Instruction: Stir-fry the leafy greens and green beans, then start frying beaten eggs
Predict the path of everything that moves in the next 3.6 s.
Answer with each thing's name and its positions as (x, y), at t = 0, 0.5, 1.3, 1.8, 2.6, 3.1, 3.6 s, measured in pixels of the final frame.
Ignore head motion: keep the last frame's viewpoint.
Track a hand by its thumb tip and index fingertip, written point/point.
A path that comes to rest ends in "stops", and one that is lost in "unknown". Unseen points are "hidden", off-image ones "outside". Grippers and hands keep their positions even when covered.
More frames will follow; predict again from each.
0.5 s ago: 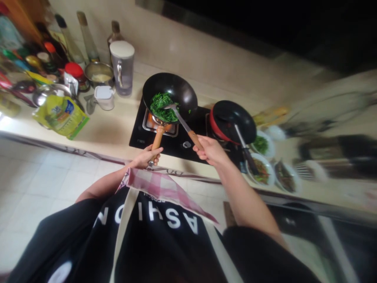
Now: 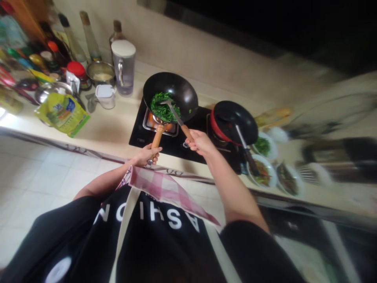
metal spatula with wooden handle: (178, 119) (182, 121) (179, 125) (179, 126) (199, 109) (192, 102) hidden
black wok with wooden handle: (170, 97) (171, 101) (165, 106) (165, 106) (167, 102) (169, 99) (170, 99)
left hand: (163, 148)/(157, 148) (166, 149)/(157, 149) (169, 152)/(162, 150) (170, 153)/(163, 151) (166, 152)/(158, 150) stops
right hand: (194, 130)/(189, 132) (192, 126)/(186, 132) (187, 147)/(193, 147) (200, 135)/(198, 138) (229, 111)/(229, 107) (217, 93)/(214, 88) unknown

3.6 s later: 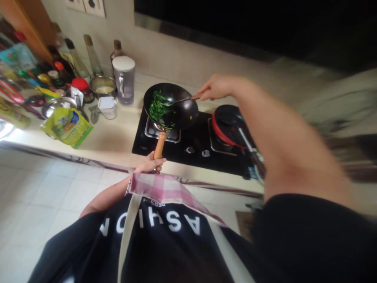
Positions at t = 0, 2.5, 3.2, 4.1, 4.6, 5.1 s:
metal spatula with wooden handle: hidden hidden (198, 128) (187, 123) (205, 115) (201, 117)
left hand: (169, 159)/(160, 156) (169, 159)/(160, 157) (169, 158)/(160, 156) (165, 151)/(159, 154) (173, 120)/(183, 132) (190, 119)/(204, 132)

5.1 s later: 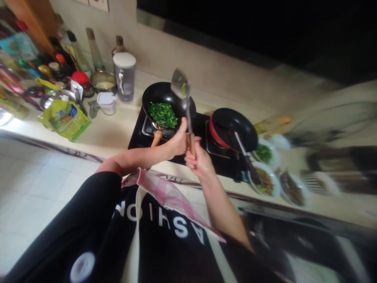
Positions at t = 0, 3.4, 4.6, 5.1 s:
metal spatula with wooden handle: (188, 116) hidden (180, 107) (178, 100)
yellow seasoning pouch: (66, 119) (142, 153) (151, 156) (151, 157)
left hand: (186, 119)/(199, 132) (146, 148)/(154, 145) (156, 150)/(156, 152) (156, 151)/(156, 153)

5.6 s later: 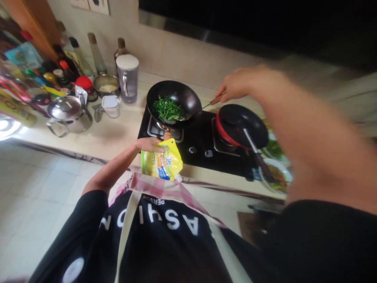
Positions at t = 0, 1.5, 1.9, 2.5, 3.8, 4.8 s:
metal spatula with wooden handle: (205, 106) (192, 105) (195, 114) (196, 119) (189, 129) (191, 120)
yellow seasoning pouch: (161, 160) (163, 161) (163, 161) (163, 161) (163, 160) (144, 137)
left hand: (165, 154)/(164, 155) (166, 154)/(165, 155) (166, 153)/(165, 154) (165, 152)/(166, 154) (165, 153)/(167, 154) (136, 130)/(136, 132)
right hand: (221, 104)/(216, 97) (210, 104)/(206, 107) (208, 120)/(206, 125) (208, 129)/(205, 133) (205, 141)/(202, 144) (195, 129)/(192, 132)

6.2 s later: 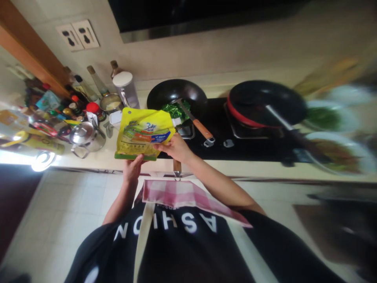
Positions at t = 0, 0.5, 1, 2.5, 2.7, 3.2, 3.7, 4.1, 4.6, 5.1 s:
metal spatula with wooden handle: (194, 119) (194, 119) (191, 115) (216, 113) (213, 115) (211, 118) (209, 118) (210, 118) (208, 118) (204, 120)
yellow seasoning pouch: (145, 134) (144, 138) (128, 102) (162, 100) (162, 101) (159, 102) (159, 95) (163, 97) (160, 99) (157, 99)
left hand: (143, 153)/(139, 143) (143, 155)/(136, 145) (132, 127)/(125, 121) (153, 117)/(149, 114) (152, 117)/(149, 113) (150, 117)/(146, 113) (150, 112)/(146, 110) (152, 115)/(149, 112) (149, 118)/(146, 115) (148, 119)/(143, 115)
right hand: (152, 147)/(157, 144) (166, 134)/(168, 139) (197, 132)/(199, 122) (220, 139)/(225, 130) (218, 140)/(221, 130) (216, 140)/(219, 131) (214, 141)/(217, 132) (216, 142)/(219, 133) (215, 143)/(218, 134) (209, 140)/(211, 132)

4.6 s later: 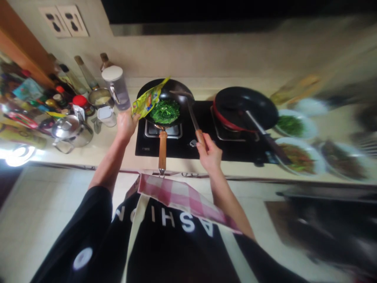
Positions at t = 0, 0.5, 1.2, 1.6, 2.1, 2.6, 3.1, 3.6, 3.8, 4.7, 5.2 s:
metal spatula with wooden handle: (194, 120) (190, 122) (189, 120) (189, 121) (190, 122) (188, 122) (187, 122) (182, 120) (180, 122) stops
yellow seasoning pouch: (149, 99) (146, 98) (149, 100) (150, 102) (148, 101) (147, 102) (148, 103) (147, 104) (145, 104) (142, 99) (145, 106)
right hand: (198, 144)/(202, 136) (193, 141)/(197, 134) (192, 139)/(197, 130) (193, 139)/(197, 131) (193, 140)/(198, 132) (191, 139)/(195, 131) (191, 140)/(195, 132) (187, 136)/(189, 128) stops

